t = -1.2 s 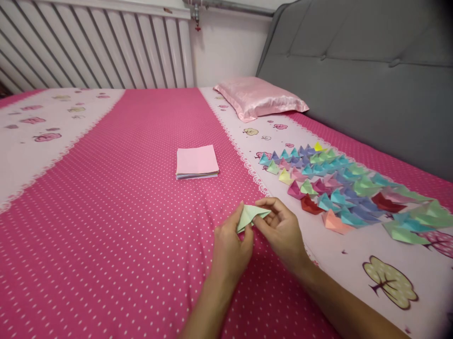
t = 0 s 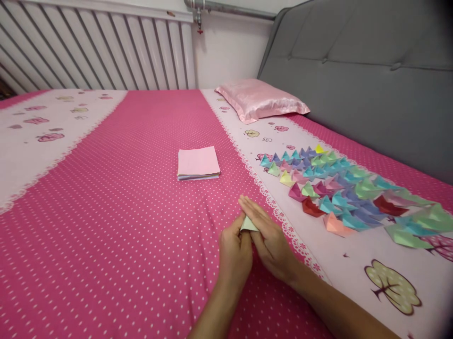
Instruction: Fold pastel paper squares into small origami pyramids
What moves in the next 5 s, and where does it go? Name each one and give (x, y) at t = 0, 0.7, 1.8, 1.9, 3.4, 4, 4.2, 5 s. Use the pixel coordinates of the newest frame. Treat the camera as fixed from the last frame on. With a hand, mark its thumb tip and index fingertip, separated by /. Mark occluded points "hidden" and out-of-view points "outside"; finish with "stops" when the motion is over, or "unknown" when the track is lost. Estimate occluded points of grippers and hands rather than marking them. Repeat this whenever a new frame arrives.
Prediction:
left hand: (248, 229)/(259, 215) (236, 217)/(236, 197) (241, 232)/(242, 214) (242, 231)/(242, 214) (233, 224)/(238, 216) (239, 224)/(243, 229) (237, 230)/(239, 238) (239, 229)/(239, 232)
right hand: (253, 225)/(239, 201) (257, 226)/(239, 205) (248, 222)/(242, 211) (248, 225)/(242, 210) (257, 227)/(260, 208) (255, 224)/(250, 228) (255, 225)/(256, 235) (249, 229)/(249, 220)

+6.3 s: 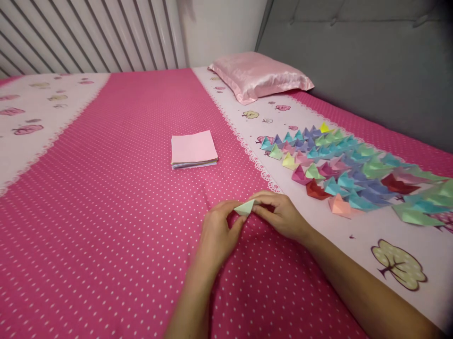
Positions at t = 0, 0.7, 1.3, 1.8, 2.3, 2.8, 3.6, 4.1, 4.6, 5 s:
light green origami paper: (245, 208) (246, 217) (245, 217) (247, 210) (243, 211) (246, 212) (243, 209) (250, 207) (252, 213) (255, 204)
left hand: (243, 217)/(247, 208) (248, 218)/(249, 218) (239, 216)/(241, 213) (252, 215)/(240, 215) (246, 212)/(247, 211) (244, 214)/(252, 216) (247, 211)/(246, 210) (249, 211)/(249, 210) (247, 214)/(249, 215) (235, 209)/(232, 204)
right hand: (252, 206)/(243, 209) (248, 216)/(248, 216) (251, 212)/(246, 212) (246, 216)/(257, 208) (250, 211)/(246, 210) (252, 214)/(247, 215) (256, 205)/(252, 194) (252, 208)/(249, 206) (254, 210)/(254, 216) (256, 203)/(259, 204)

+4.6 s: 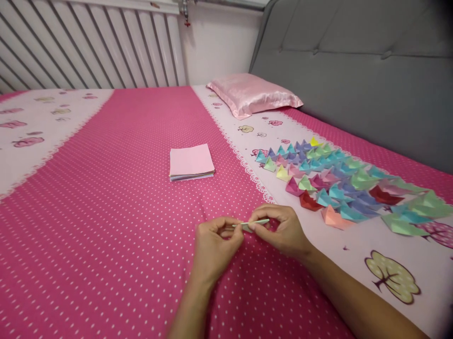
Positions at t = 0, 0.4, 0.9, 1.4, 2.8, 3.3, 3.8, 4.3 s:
light green origami paper: (248, 225) (252, 216) (243, 217) (244, 220) (238, 214) (251, 221) stops
left hand: (244, 227)/(246, 227) (232, 222)/(229, 216) (240, 215)/(246, 214) (239, 216)/(246, 211) (252, 217)/(251, 209) (258, 224)/(256, 235) stops
right hand: (251, 222)/(251, 229) (253, 216)/(255, 216) (249, 219)/(243, 213) (247, 219)/(241, 210) (250, 221)/(237, 205) (251, 214)/(255, 222) (252, 209)/(257, 222) (252, 210)/(260, 221)

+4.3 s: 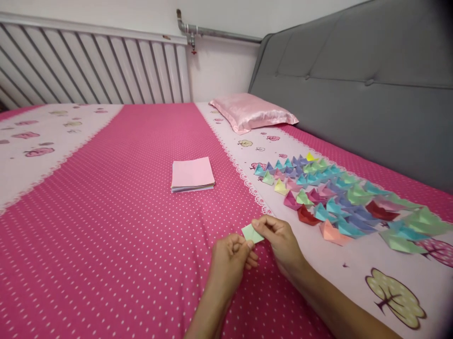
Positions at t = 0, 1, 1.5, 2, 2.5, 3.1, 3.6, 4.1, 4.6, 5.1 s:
light green origami paper: (252, 234) (238, 231) (236, 235) (237, 234) (239, 238) stops
left hand: (256, 240)/(254, 251) (237, 231)/(237, 225) (235, 234)/(237, 226) (236, 233)/(237, 227) (240, 240)/(245, 233) (235, 237)/(238, 232) (224, 238)/(234, 225) (229, 241)/(235, 235) (229, 240)/(233, 239) (232, 244)/(237, 246)
right hand: (251, 223)/(260, 235) (246, 235)/(240, 223) (243, 238)/(236, 229) (243, 240)/(238, 232) (247, 241)/(244, 240) (248, 244)/(249, 248) (251, 242)/(246, 241) (248, 244)/(241, 240) (248, 243)/(246, 244) (247, 236)/(242, 241)

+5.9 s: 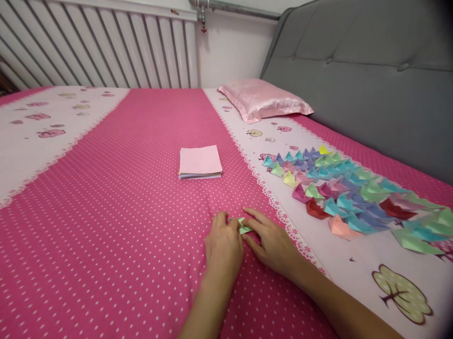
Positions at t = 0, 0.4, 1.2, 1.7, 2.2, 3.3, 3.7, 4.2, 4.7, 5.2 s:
left hand: (235, 228)/(239, 228) (236, 227)/(244, 229) (239, 225)/(244, 225) (240, 226)/(244, 225) (235, 227)/(240, 226) (236, 224)/(239, 228) (236, 223)/(239, 228) (235, 223)/(238, 226) (237, 223)/(240, 230) (239, 227)/(241, 214)
right hand: (247, 233)/(239, 225) (247, 224)/(240, 224) (251, 228)/(242, 221) (252, 225)/(250, 224) (252, 226)/(247, 224) (250, 222)/(246, 222) (249, 222)/(244, 221) (250, 221)/(245, 222) (250, 222)/(246, 221) (258, 231)/(248, 210)

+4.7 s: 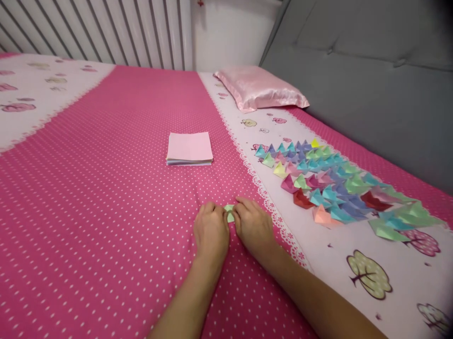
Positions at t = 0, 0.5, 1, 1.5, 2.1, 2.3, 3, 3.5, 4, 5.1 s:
light green origami paper: (229, 213) (230, 211) (229, 210) (247, 183) (247, 148) (247, 148) (239, 152) stops
left hand: (223, 212)/(226, 218) (224, 215)/(227, 203) (208, 200)/(203, 190) (213, 198)/(207, 192) (210, 200)/(206, 195) (210, 200)/(206, 196) (208, 204)/(206, 199) stops
right hand: (235, 210)/(232, 210) (242, 218)/(234, 198) (244, 211)/(233, 209) (254, 190)/(250, 191) (256, 151)/(251, 152) (254, 153)/(251, 148) (198, 155)/(197, 147) (178, 163)/(179, 151) (178, 160)/(179, 151) (167, 163)/(170, 148)

